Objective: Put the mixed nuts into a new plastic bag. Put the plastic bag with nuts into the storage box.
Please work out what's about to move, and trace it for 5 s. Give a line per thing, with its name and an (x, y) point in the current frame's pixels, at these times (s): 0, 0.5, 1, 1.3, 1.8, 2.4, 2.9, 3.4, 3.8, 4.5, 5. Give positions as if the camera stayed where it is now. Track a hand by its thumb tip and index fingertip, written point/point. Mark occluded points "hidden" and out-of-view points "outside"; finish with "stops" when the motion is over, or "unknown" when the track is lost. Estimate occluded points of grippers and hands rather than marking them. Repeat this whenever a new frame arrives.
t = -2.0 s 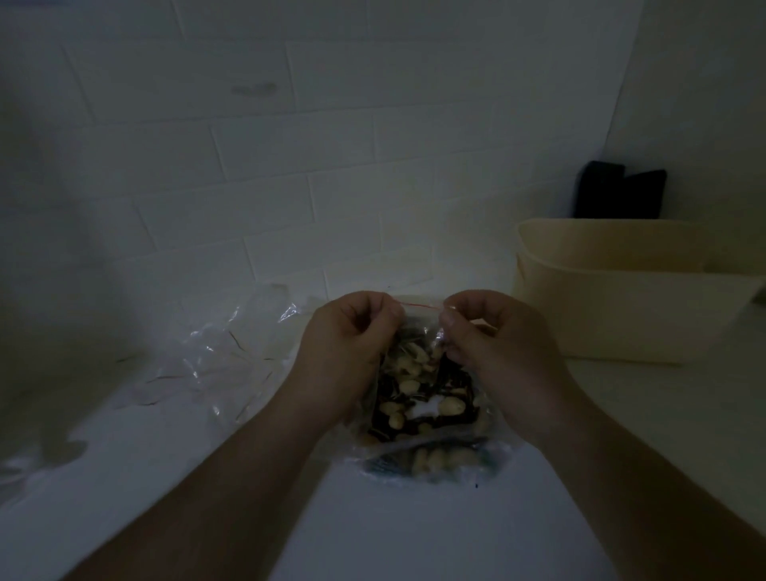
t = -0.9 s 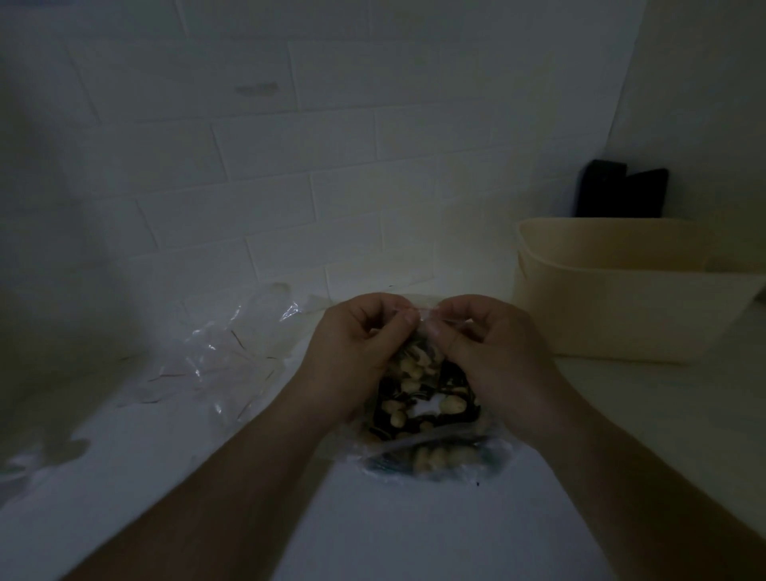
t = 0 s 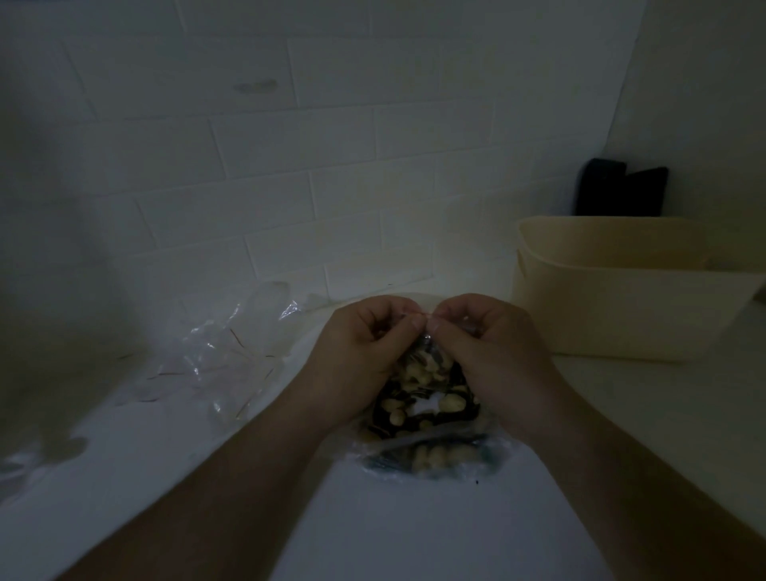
small clear zip bag: (423, 356) (419, 353) (420, 350) (415, 350) (438, 326) (438, 317) (432, 316) (445, 309) (428, 303) (418, 290) (531, 222)
left hand: (412, 320)/(424, 327) (409, 316)/(418, 322) (404, 309)/(416, 313) (400, 308)/(404, 317) (433, 331)/(439, 328) (425, 310)/(431, 329) (421, 320)/(431, 317) (439, 329)/(433, 299) (409, 287)/(415, 276) (405, 268)/(421, 261) (510, 225)/(510, 204)
right hand: (429, 318)/(429, 329) (425, 316)/(427, 321) (435, 314)/(441, 322) (435, 320)/(442, 331) (466, 293)/(470, 312) (431, 313)/(419, 321) (440, 307)/(425, 298) (446, 313)/(439, 293) (445, 305)/(443, 273) (431, 267)/(418, 284) (527, 203)/(511, 215)

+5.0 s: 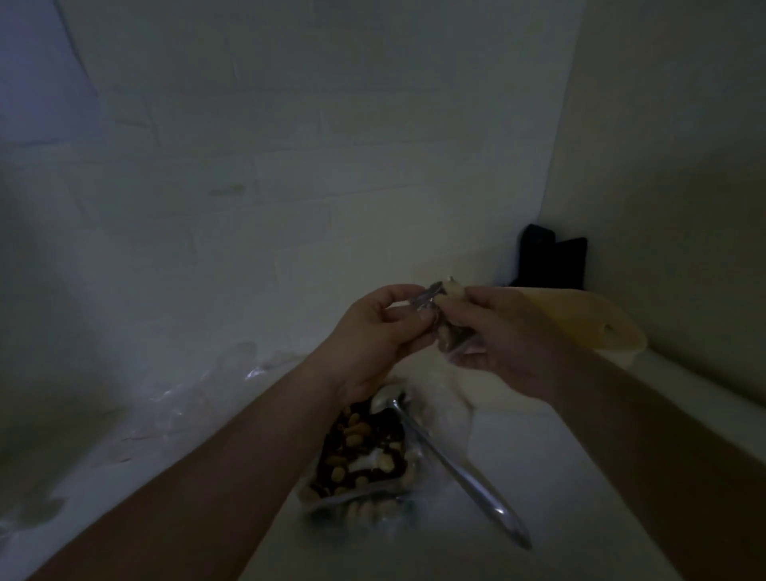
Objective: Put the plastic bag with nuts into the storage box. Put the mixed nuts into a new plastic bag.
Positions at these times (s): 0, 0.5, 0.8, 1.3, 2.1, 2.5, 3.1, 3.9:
small clear zip bag: (445, 315) (544, 304) (537, 327) (555, 390) hidden hidden hidden hidden
beige plastic storage box: (563, 347) (547, 355) (560, 355) (557, 360) (554, 359) (543, 349) stops
left hand: (430, 317)/(432, 298) (467, 308)/(471, 313) (474, 325)/(482, 302) (473, 328)/(479, 304) (474, 325)/(476, 304) (448, 316)/(450, 295) (235, 404)/(236, 369) (334, 346)/(337, 361)
right hand: (440, 302)/(430, 309) (539, 302)/(536, 291) (534, 334)/(525, 313) (555, 389)/(543, 384) (538, 391)/(525, 394) (477, 329)/(467, 338) (380, 387)/(374, 382) (359, 406)/(374, 353)

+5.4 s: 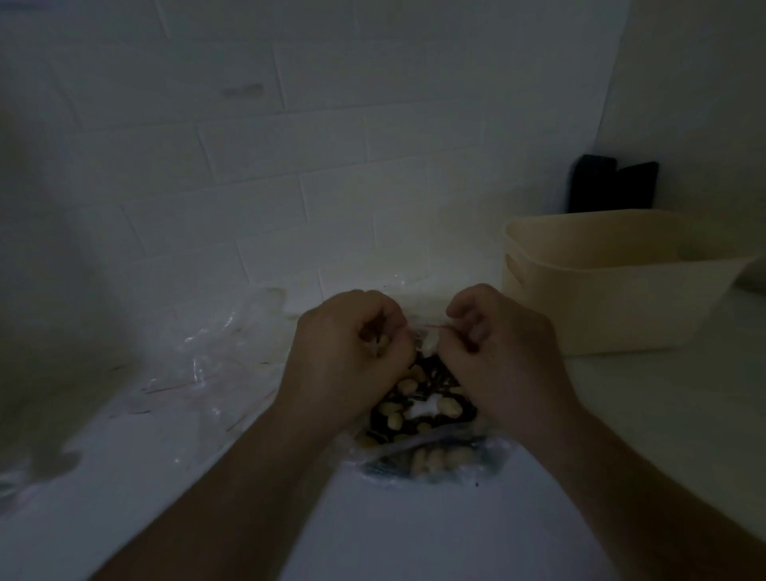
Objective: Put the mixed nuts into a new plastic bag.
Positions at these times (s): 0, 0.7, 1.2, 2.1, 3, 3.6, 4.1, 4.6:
small clear zip bag: (419, 340) (394, 335) (380, 339) (370, 355) (342, 318) (402, 338) (422, 341) (418, 338)
long-handled metal spoon: (535, 411) (535, 411) (542, 391) (476, 316) (512, 298) (593, 242) (530, 267) (516, 273)
left hand: (403, 331)/(400, 329) (420, 354)/(407, 311) (403, 374)/(398, 320) (387, 389)/(378, 352) (376, 337)/(353, 289) (432, 362)/(412, 307) (457, 362)/(435, 341) (450, 348)/(427, 316)
right hand: (442, 330)/(447, 319) (457, 311)/(469, 322) (521, 399)/(509, 385) (461, 313)/(467, 345) (494, 303)/(476, 326) (580, 228)/(551, 267) (503, 264)/(487, 303) (493, 272)/(489, 315)

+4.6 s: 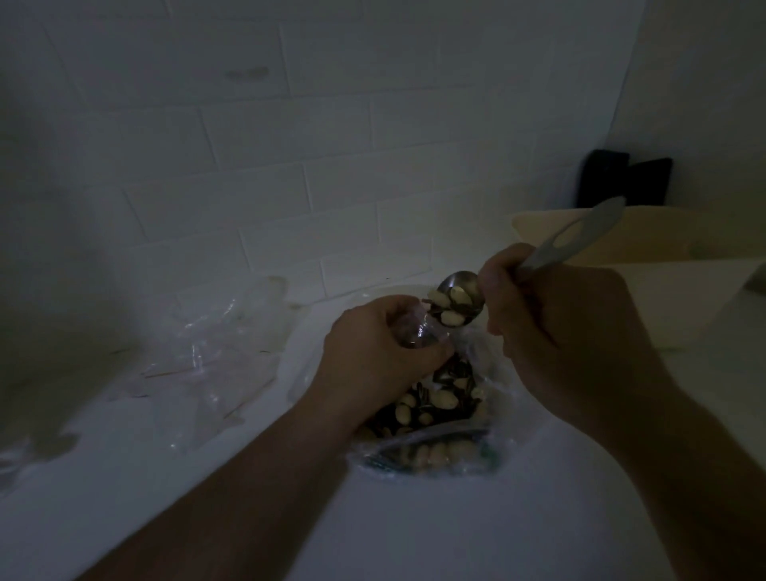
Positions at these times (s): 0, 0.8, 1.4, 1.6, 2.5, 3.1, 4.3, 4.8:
small clear zip bag: (419, 331) (398, 317) (390, 305) (357, 292) (364, 305) (371, 307) (395, 313) (384, 300)
long-handled metal spoon: (521, 266) (506, 301) (562, 263) (554, 259) (434, 333) (527, 270) (485, 281) (533, 271)
large open bag of mixed nuts: (429, 399) (429, 399) (429, 399) (429, 399) (404, 371) (415, 381) stops
left hand: (451, 342)/(428, 309) (443, 321)/(420, 303) (421, 312)/(395, 286) (382, 286)/(353, 264) (379, 297)/(375, 289) (390, 317)/(364, 280) (429, 313)/(406, 294) (408, 301)/(374, 261)
right hand: (497, 264)/(491, 308) (475, 284)/(456, 299) (545, 241)/(499, 255) (536, 240)/(502, 285) (410, 322)/(402, 340) (501, 269)/(484, 297) (458, 265)/(448, 275) (499, 250)/(472, 251)

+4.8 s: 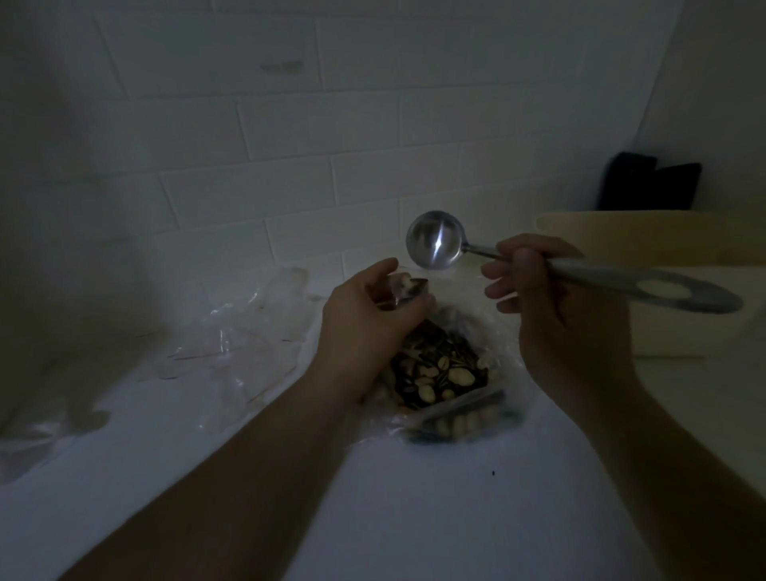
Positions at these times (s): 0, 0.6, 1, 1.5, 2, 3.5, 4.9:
small clear zip bag: (408, 295) (395, 293) (394, 305) (406, 313) (403, 322) (438, 363) (448, 329)
long-handled metal spoon: (569, 268) (540, 303) (522, 365) (509, 417) stops
left hand: (433, 296)/(399, 255) (416, 295)/(391, 252) (420, 306)/(413, 308) (431, 309)/(406, 310) (410, 312)/(413, 310) (445, 326)/(438, 345) (442, 303)/(438, 307)
right hand: (531, 247)/(504, 248) (502, 291)/(481, 296) (493, 372)/(463, 369) (495, 347)/(496, 347) (555, 363)/(549, 368) (449, 324)/(445, 325) (455, 314)/(454, 300)

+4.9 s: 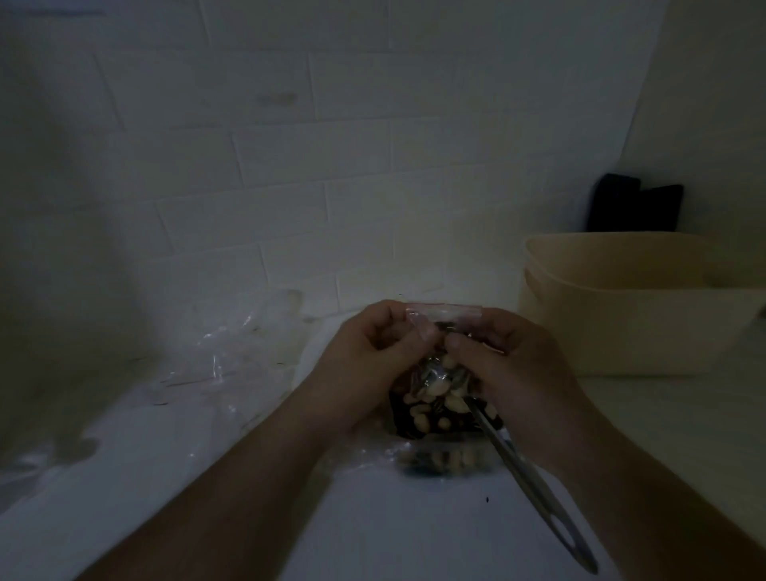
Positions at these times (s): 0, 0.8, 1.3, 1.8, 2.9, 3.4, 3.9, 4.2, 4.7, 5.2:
small clear zip bag: (439, 353) (425, 352) (429, 352) (432, 361) (435, 366) (432, 372) (424, 369) (425, 369) (427, 328) (434, 356)
left hand: (433, 328)/(429, 331) (402, 312)/(411, 327) (403, 312)/(409, 338) (416, 324)/(424, 330) (426, 330)/(433, 334) (428, 335)/(437, 341) (418, 329)/(419, 339) (429, 314)/(434, 322) (408, 324)/(409, 301) (420, 317)/(430, 321)
right hand: (445, 338)/(444, 325) (460, 329)/(460, 333) (458, 327)/(458, 334) (454, 326)/(451, 338) (445, 327)/(449, 340) (435, 335)/(443, 340) (447, 341)/(452, 349) (435, 343)/(432, 350) (443, 331)/(446, 306) (438, 329)/(429, 326)

